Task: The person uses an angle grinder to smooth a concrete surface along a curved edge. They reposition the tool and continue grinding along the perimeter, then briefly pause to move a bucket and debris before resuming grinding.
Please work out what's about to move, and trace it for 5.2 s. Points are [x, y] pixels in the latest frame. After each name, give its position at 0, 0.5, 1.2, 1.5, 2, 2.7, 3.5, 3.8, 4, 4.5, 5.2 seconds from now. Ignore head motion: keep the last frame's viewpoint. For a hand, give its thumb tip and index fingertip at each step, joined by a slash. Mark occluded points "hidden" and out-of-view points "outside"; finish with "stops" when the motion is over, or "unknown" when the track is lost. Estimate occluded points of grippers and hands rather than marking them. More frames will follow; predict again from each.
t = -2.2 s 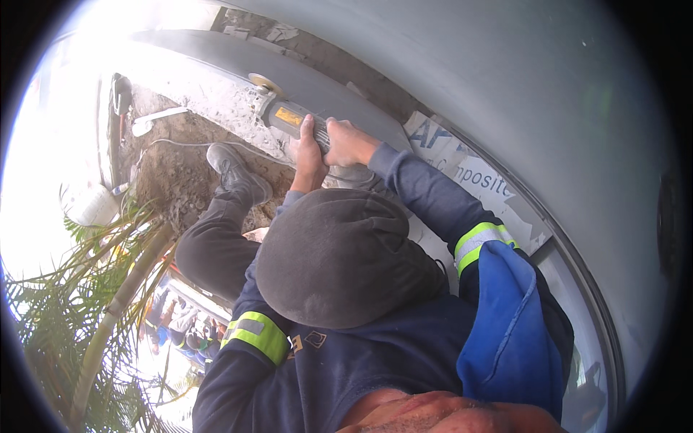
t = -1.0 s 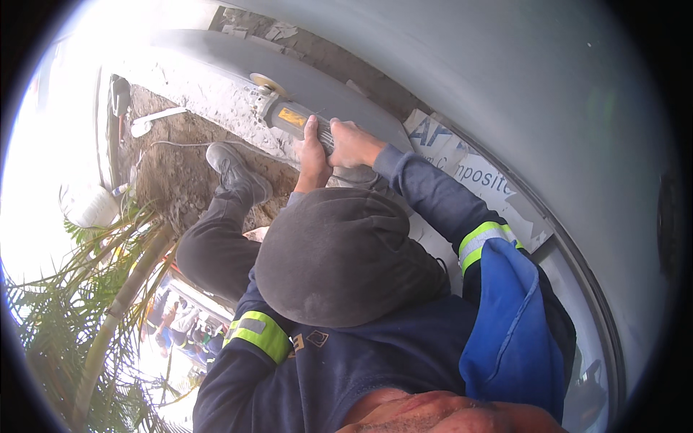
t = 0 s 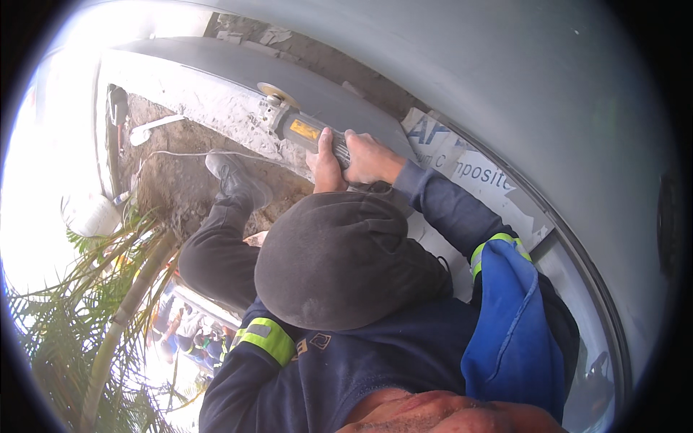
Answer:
grey angle grinder with yellow disc: [303, 129] [293, 123] [314, 123] [312, 121] [293, 123] [308, 131] [296, 127] [310, 133] [307, 131] [296, 126] [319, 135]
left hand: [324, 131]/[327, 130] [311, 124]/[317, 123] [334, 126]/[329, 124] [336, 124]/[331, 124] [310, 123]/[312, 122] [329, 133]/[325, 130] [316, 128]/[319, 125] [329, 134]/[326, 132] [326, 132]/[325, 131] [314, 126]/[319, 125] [339, 136]/[334, 135]
right hand: [352, 171]/[353, 149] [337, 164]/[339, 141] [339, 173]/[357, 143] [341, 172]/[357, 141] [334, 162]/[338, 138] [352, 173]/[356, 150] [341, 168]/[344, 144] [353, 175]/[359, 153] [352, 172]/[355, 151] [339, 165]/[344, 143] [361, 179]/[366, 154]

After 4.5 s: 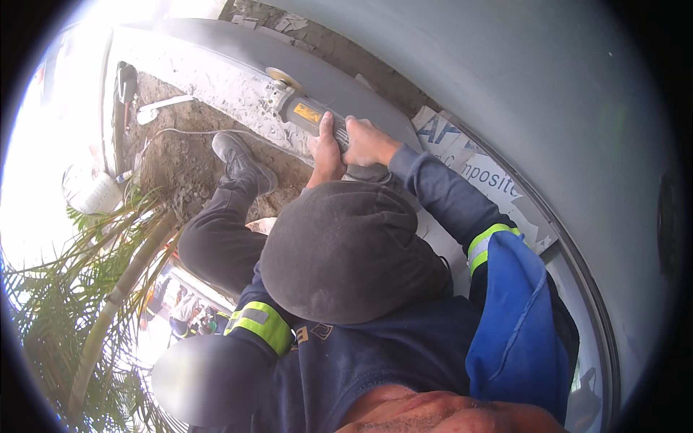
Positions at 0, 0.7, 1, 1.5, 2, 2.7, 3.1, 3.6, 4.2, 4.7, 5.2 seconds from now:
grey angle grinder with yellow disc: [306, 114] [328, 124] [322, 119] [312, 115] [319, 121] [316, 125] [309, 116] [324, 126] [316, 121] [322, 123] [321, 122]
left hand: [325, 115]/[330, 114] [350, 126]/[344, 125] [343, 123]/[337, 122] [330, 117]/[331, 117] [340, 125]/[337, 123] [335, 126]/[334, 125] [327, 118]/[331, 118] [343, 128]/[341, 126] [334, 122]/[334, 120] [343, 125]/[341, 124] [342, 124]/[339, 124]
right hand: [347, 156]/[354, 134] [369, 171]/[376, 147] [362, 166]/[368, 141] [352, 159]/[357, 134] [362, 167]/[368, 145] [359, 168]/[366, 146] [351, 158]/[354, 136] [367, 173]/[372, 149] [358, 164]/[363, 142] [362, 172]/[369, 147] [363, 169]/[370, 143]

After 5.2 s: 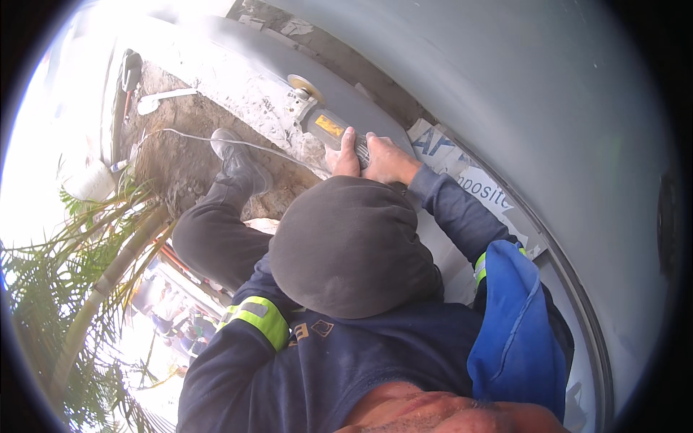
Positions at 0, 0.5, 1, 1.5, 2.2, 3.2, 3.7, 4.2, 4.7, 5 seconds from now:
grey angle grinder with yellow disc: [328, 126] [319, 120] [258, 95] [253, 105] [220, 71] [241, 68] [241, 68] hidden hidden hidden
left hand: [347, 129]/[343, 129] [343, 125]/[337, 123] [279, 90]/[273, 92] [268, 98]/[276, 95] [156, 152]/[169, 150] [129, 199]/[134, 202] [148, 193]/[146, 192] [128, 194]/[137, 201] [113, 188]/[124, 182] [108, 211]/[118, 203]
right hand: [363, 174]/[372, 150] [344, 168]/[362, 144] [308, 133]/[316, 108] [301, 138]/[302, 112] [254, 88]/[257, 68] [293, 104]/[320, 81] [187, 135]/[209, 110] [110, 80]/[123, 71] [117, 54]/[130, 42] [90, 101]/[99, 86]

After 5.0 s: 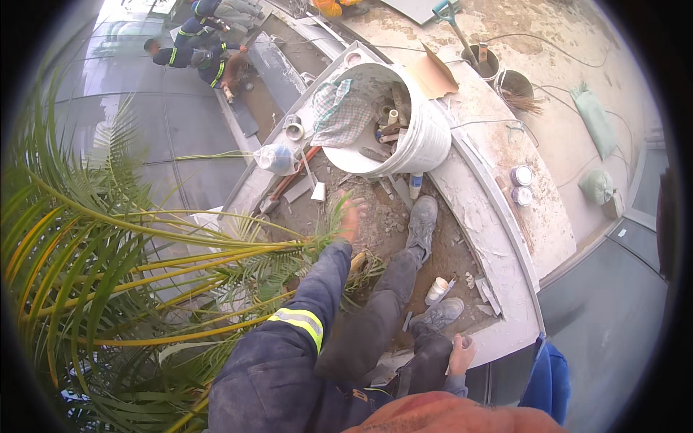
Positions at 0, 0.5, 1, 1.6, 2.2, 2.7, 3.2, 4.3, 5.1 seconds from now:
white bucket of tools with checked cloth: [379, 121] [392, 124] [390, 115] [310, 63] [335, 93] [320, 79] [335, 67] stops
grey power cable with blue and white plug: [416, 182] [416, 182] [416, 182] [416, 182] [416, 182] [419, 176] [405, 209] [435, 351] [432, 343]
left hand: [345, 192]/[355, 194] [340, 155]/[355, 154] [345, 146]/[354, 150] [264, 91]/[275, 95] [286, 84]/[287, 93] [285, 82]/[286, 89] [458, 194]/[454, 202] outside [392, 408]/[402, 414]
right hand: [456, 337]/[465, 336] [417, 143]/[438, 130] [416, 117]/[427, 120] [321, 43]/[339, 49] [434, 148]/[456, 154] [440, 129]/[446, 139] [381, 250]/[383, 241] [417, 419]/[403, 410] outside

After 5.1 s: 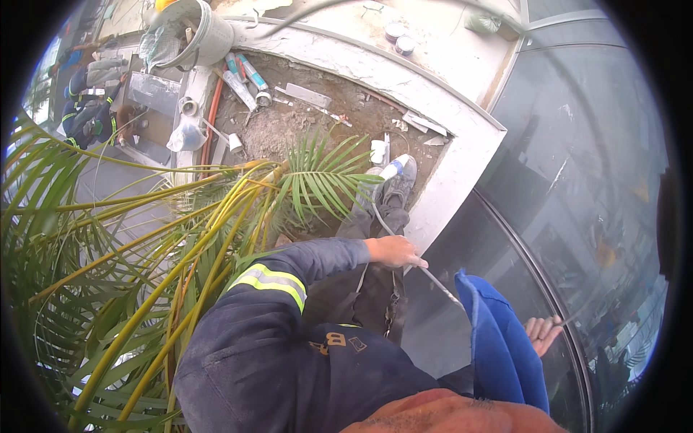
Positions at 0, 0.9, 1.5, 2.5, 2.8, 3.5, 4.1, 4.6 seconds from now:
grey angle grinder with yellow disc: hidden [397, 277] [397, 277] [397, 277] [397, 277] [397, 277] [400, 268] [381, 313]
grey power cable with blue and white plug: [394, 168] [398, 193] [348, 192] [353, 208] [348, 214] stops
left hand: [412, 265]/[426, 266] [371, 259]/[372, 255] [297, 201]/[298, 203] [347, 253]/[350, 242] [344, 276]/[350, 267] [356, 268]/[358, 260] [350, 312]/[353, 310] [395, 268]/[389, 255]
right hand: [562, 328]/[555, 318] [448, 276]/[453, 270] [360, 321]/[359, 321] [404, 273]/[402, 270] [421, 309]/[421, 305] [365, 305]/[370, 303] [388, 262]/[399, 261] [369, 302]/[377, 299]

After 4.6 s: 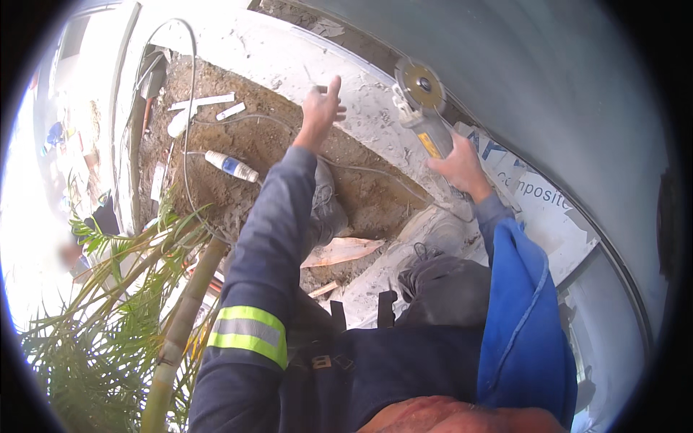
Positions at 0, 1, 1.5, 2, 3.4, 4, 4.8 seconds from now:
grey angle grinder with yellow disc: [431, 132] [506, 188] [509, 196] [497, 199] [534, 195] [528, 182] [534, 202]
long thin grey strip: hidden [240, 98] [244, 100] [260, 111] stops
left hand: [334, 80]/[327, 93] [230, 85]/[234, 91] [306, 87]/[284, 92] [473, 195]/[467, 183] [515, 196]/[510, 176] [512, 177]/[507, 171] [534, 187]/[512, 178]
right hand: [427, 157]/[433, 134] [476, 197]/[482, 177] [482, 200]/[488, 181] [467, 211]/[463, 192] [481, 214]/[481, 214] [479, 213]/[480, 219] [491, 214]/[494, 230]

